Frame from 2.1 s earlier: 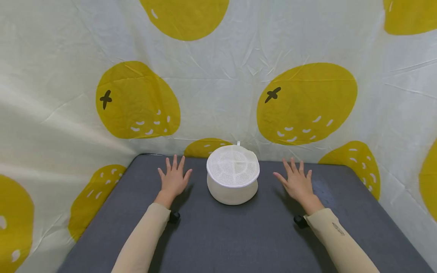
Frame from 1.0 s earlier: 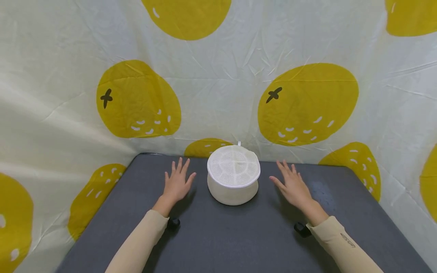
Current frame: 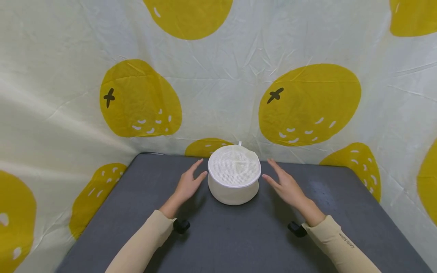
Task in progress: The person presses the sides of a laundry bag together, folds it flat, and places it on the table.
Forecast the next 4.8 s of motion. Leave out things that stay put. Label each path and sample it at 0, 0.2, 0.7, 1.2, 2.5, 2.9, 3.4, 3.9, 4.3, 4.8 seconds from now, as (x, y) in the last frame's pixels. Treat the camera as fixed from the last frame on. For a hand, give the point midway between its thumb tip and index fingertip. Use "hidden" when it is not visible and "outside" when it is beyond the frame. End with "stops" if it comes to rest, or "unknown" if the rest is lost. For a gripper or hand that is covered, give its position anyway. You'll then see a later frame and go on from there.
left hand: (208, 165) (209, 165) (210, 165) (214, 164) (217, 165) (216, 166) (216, 167) (216, 169) stops
right hand: (270, 169) (268, 169) (264, 166) (262, 167) (260, 168) (259, 169) (258, 170) (257, 172) stops

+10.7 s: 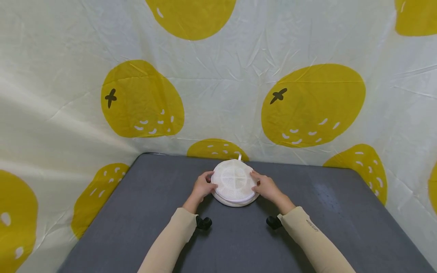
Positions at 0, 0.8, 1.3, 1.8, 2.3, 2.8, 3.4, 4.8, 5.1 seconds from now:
left hand: (220, 181) (220, 182) (221, 179) (223, 178) (230, 179) (231, 182) unknown
right hand: (256, 181) (256, 183) (255, 182) (253, 183) (249, 180) (245, 182) (244, 183) (240, 184) (240, 185)

